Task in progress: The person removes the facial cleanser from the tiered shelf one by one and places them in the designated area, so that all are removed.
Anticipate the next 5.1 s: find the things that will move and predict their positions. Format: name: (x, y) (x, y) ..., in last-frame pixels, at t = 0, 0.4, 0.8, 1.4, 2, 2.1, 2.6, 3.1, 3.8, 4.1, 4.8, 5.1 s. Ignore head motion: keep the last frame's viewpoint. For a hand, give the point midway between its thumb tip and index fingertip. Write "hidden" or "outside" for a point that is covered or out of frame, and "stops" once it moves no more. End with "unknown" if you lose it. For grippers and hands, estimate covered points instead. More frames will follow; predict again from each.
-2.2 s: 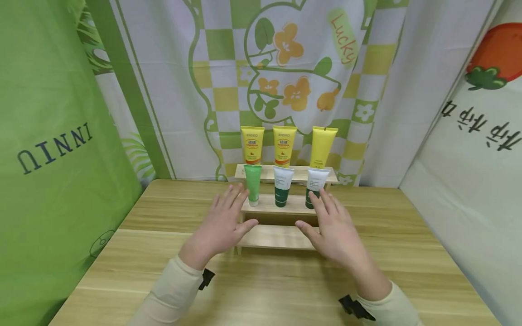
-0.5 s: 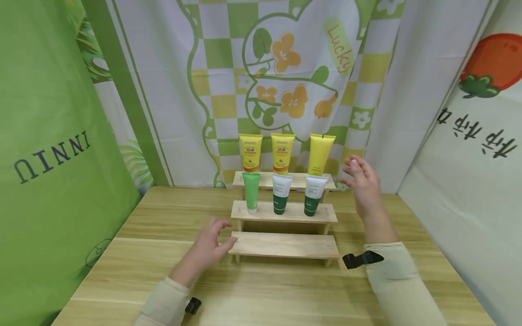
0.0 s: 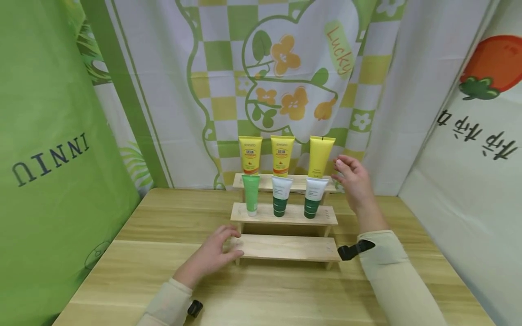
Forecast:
plain yellow cleanser tube: (320, 157) (320, 157) (319, 157) (320, 157) (336, 157) (338, 158) (355, 166) (373, 178) (402, 209) (404, 223) (406, 229) (405, 229)
left hand: (246, 243) (246, 247) (247, 248) (247, 247) (240, 247) (239, 247) (235, 245) (229, 245) (224, 245) stops
right hand: (338, 159) (328, 162) (324, 163) (323, 162) (336, 158) (338, 159) (355, 167) (377, 180) (407, 207) (411, 217) (414, 223) (413, 223)

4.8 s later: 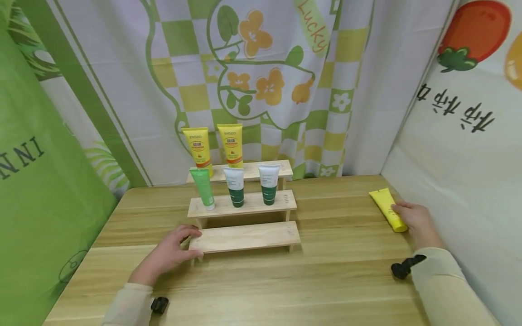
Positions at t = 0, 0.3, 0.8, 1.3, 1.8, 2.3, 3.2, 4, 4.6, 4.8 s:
right hand: (396, 203) (396, 203) (398, 206) (404, 206) (394, 190) (343, 165) (285, 146) (257, 140) (247, 139) (243, 138)

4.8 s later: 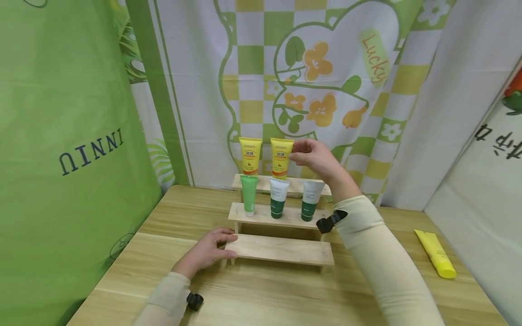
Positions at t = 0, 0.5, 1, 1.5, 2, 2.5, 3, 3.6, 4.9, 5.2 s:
yellow cleanser tube with orange band: (281, 158) (281, 159) (281, 158) (289, 154) (315, 143) (341, 138) (367, 155) (383, 195) (398, 234) (401, 239)
right hand: (293, 152) (289, 153) (286, 154) (294, 145) (324, 131) (352, 128) (377, 143) (392, 181) (403, 215) (408, 222)

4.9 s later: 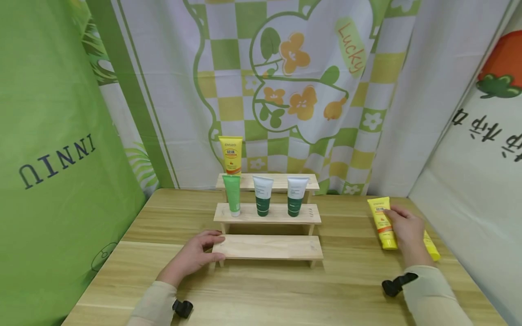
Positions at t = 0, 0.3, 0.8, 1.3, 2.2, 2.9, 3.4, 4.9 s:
yellow cleanser tube with orange band: (383, 223) (387, 228) (387, 230) (386, 232) (385, 237) (380, 238) stops
right hand: (388, 204) (393, 210) (394, 213) (391, 216) (393, 220) (395, 214) (386, 203) (331, 167)

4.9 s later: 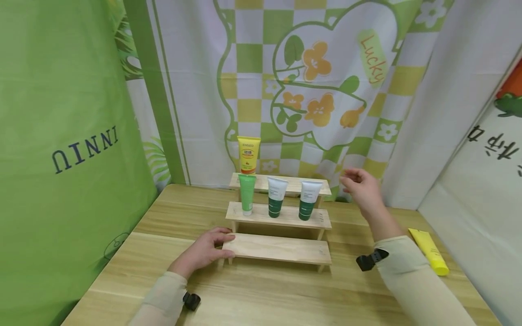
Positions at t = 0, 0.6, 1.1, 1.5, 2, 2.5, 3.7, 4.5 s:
right hand: (345, 174) (328, 162) (315, 156) (301, 153) (286, 150) (269, 150) (257, 152) (255, 152)

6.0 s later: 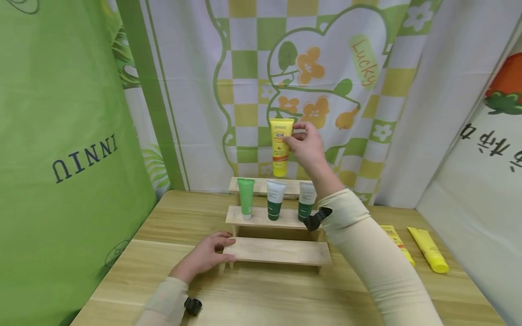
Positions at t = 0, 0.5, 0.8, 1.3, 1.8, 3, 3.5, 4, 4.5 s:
yellow cleanser tube with orange band: (281, 147) (300, 147) (312, 150) (320, 157) (329, 168) (348, 197) (355, 213) (363, 226) (365, 231)
right hand: (291, 133) (311, 134) (323, 137) (331, 146) (339, 154) (357, 182) (362, 198) (368, 209) (370, 214)

